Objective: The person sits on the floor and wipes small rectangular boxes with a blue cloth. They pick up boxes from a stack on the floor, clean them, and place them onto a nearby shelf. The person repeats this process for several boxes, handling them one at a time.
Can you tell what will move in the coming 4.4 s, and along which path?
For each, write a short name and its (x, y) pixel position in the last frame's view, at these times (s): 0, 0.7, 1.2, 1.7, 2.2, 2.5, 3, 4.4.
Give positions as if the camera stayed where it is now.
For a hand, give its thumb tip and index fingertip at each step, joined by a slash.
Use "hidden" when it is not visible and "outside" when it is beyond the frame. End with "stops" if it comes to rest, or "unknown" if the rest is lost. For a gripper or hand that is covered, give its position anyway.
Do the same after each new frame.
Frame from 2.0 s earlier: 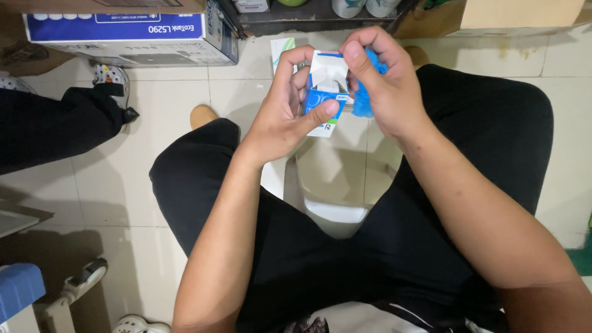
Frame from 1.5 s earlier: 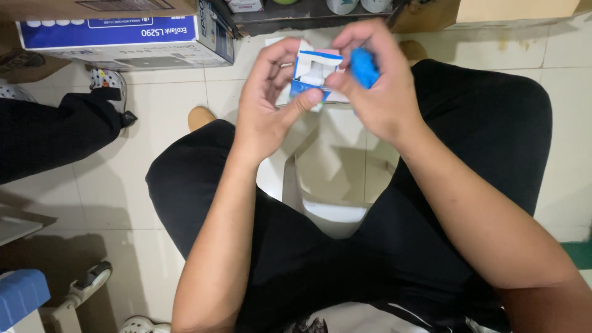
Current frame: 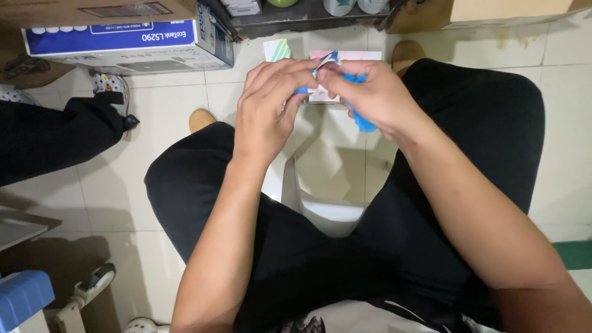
blue cloth: (362, 107) (344, 104) (349, 93) (348, 89) (369, 66) (359, 72) (360, 73) (368, 80)
small blue and white box: (312, 79) (303, 86) (288, 79) (292, 83) (293, 78) (298, 84) (309, 95) (304, 96)
left hand: (310, 95)/(312, 83) (309, 102)/(311, 81) (306, 94)/(297, 64) (297, 83)/(269, 38) (292, 72)/(265, 38) (297, 72)/(284, 46) (311, 86)/(298, 58) (312, 81)/(307, 49)
right hand: (323, 76)/(317, 81) (318, 85)/(311, 86) (317, 77)/(312, 76) (323, 87)/(301, 64) (338, 62)/(331, 41) (328, 66)/(318, 48) (328, 67)/(333, 56) (331, 75)/(331, 72)

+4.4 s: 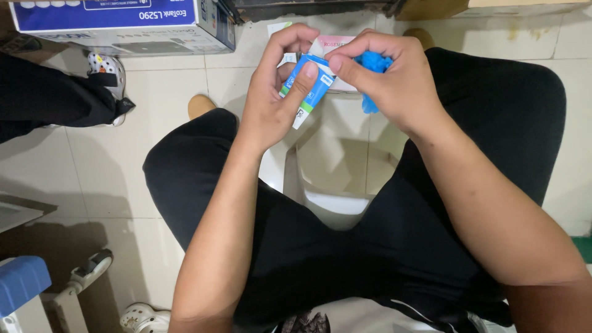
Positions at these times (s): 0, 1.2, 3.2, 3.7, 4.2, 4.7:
blue cloth: (373, 72) (352, 72) (351, 71) (351, 72) (350, 78) (372, 60)
small blue and white box: (306, 88) (299, 91) hidden outside stops
left hand: (316, 72)/(311, 38) (296, 61)/(293, 54) outside outside unknown
right hand: (335, 67)/(335, 64) (316, 83)/(309, 64) (328, 44)/(327, 35) (328, 44)/(326, 35) (328, 51)/(326, 42) (379, 4)/(358, 7)

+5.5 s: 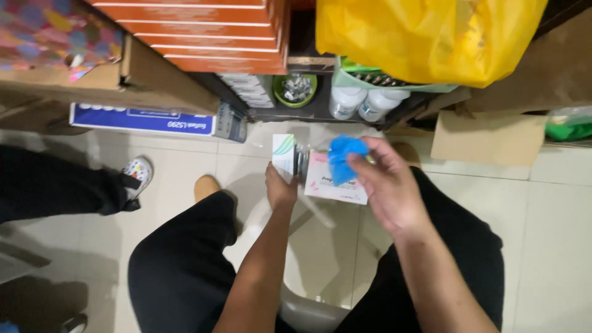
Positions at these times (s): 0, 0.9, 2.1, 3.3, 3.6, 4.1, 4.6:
blue cloth: (345, 157) (297, 218) (276, 235) (277, 231) (330, 187) (265, 254) (270, 251)
white box with green stripes: (283, 157) (292, 202) (302, 187) (285, 183) (303, 198) (283, 191) (289, 201)
left hand: (297, 177)/(270, 164) (281, 229)/(278, 185) (260, 196)/(285, 184) (266, 193)/(273, 177) (281, 208)/(289, 190) (269, 205)/(277, 176) (267, 200)/(278, 184)
right hand: (347, 160)/(350, 140) (295, 218)/(292, 206) (280, 237)/(276, 233) (290, 237)/(285, 232) (329, 190)/(325, 181) (272, 260)/(262, 252) (272, 256)/(269, 255)

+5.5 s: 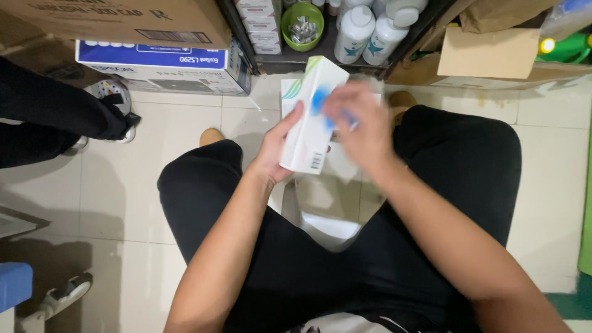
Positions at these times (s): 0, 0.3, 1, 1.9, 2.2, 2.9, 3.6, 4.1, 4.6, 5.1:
blue cloth: (327, 105) (304, 124) (289, 156) (355, 77) (303, 138) (319, 124) (331, 96) (322, 123) (321, 120) (350, 133)
white box with green stripes: (313, 116) (316, 114) (302, 106) (316, 130) (302, 111) (297, 120) (300, 120) (311, 113) (313, 114) (260, 100)
left hand: (294, 107)/(320, 113) (294, 103)/(316, 106) (286, 91)/(304, 91) (304, 110)/(308, 100) (288, 100)/(293, 95) (284, 103)/(301, 112) (287, 103)/(292, 111) (319, 120)/(324, 86) (313, 124)/(322, 91) (240, 93)/(248, 62)
right hand: (326, 111)/(322, 109) (316, 132)/(308, 131) (305, 153)/(294, 156) (345, 81)/(344, 83) (303, 139)/(300, 137) (318, 122)/(318, 124) (330, 95)/(331, 94) (312, 117)/(316, 113) (317, 118)/(315, 114) (344, 107)/(344, 111)

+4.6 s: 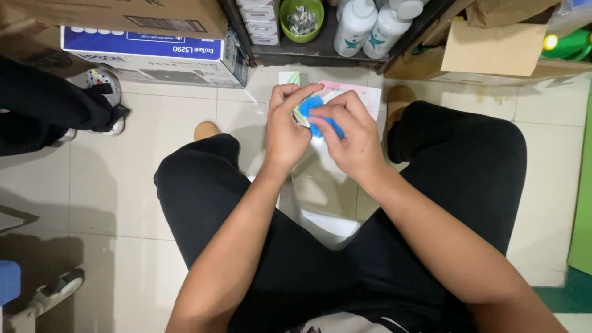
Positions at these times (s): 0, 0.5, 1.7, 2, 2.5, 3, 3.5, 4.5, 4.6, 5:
blue cloth: (320, 117) (349, 130) (377, 128) (439, 82) hidden hidden hidden (373, 74) (366, 68) (338, 49)
white box with green stripes: (311, 109) (257, 94) (340, 42) outside hidden hidden hidden hidden hidden hidden
left hand: (311, 120)/(321, 86) (235, 87)/(244, 54) (337, 109)/(312, 65) (389, 45)/outside outside outside outside outside (314, 73)/(310, 45) (282, 130)/(269, 125)
right hand: (316, 114)/(315, 110) (343, 103)/(342, 107) (353, 115)/(348, 76) (406, 56)/outside unknown

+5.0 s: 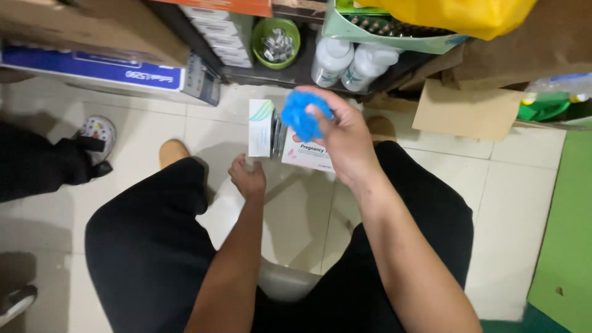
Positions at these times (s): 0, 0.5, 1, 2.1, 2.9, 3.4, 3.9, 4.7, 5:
blue cloth: (304, 114) (288, 103) (284, 137) (265, 199) (316, 144) (310, 156) (308, 156) (308, 151) (247, 219)
white box with green stripes: (261, 128) (263, 122) (248, 134) (254, 187) (264, 199) (258, 197) (251, 195) (255, 209) (242, 196)
left hand: (259, 161)/(245, 155) (265, 141)/(251, 135) (261, 136)/(250, 127) (259, 158)/(266, 148) (260, 161)/(272, 151) (255, 159)/(267, 148) (267, 171)/(269, 151) (264, 173)/(274, 143) (252, 161)/(262, 140)
right hand: (307, 105)/(306, 84) (290, 103)/(291, 86) (276, 139)/(281, 115) (260, 201)/(259, 187) (301, 145)/(307, 134) (297, 158)/(305, 146) (304, 164)/(308, 146) (292, 154)/(292, 141) (246, 220)/(237, 209)

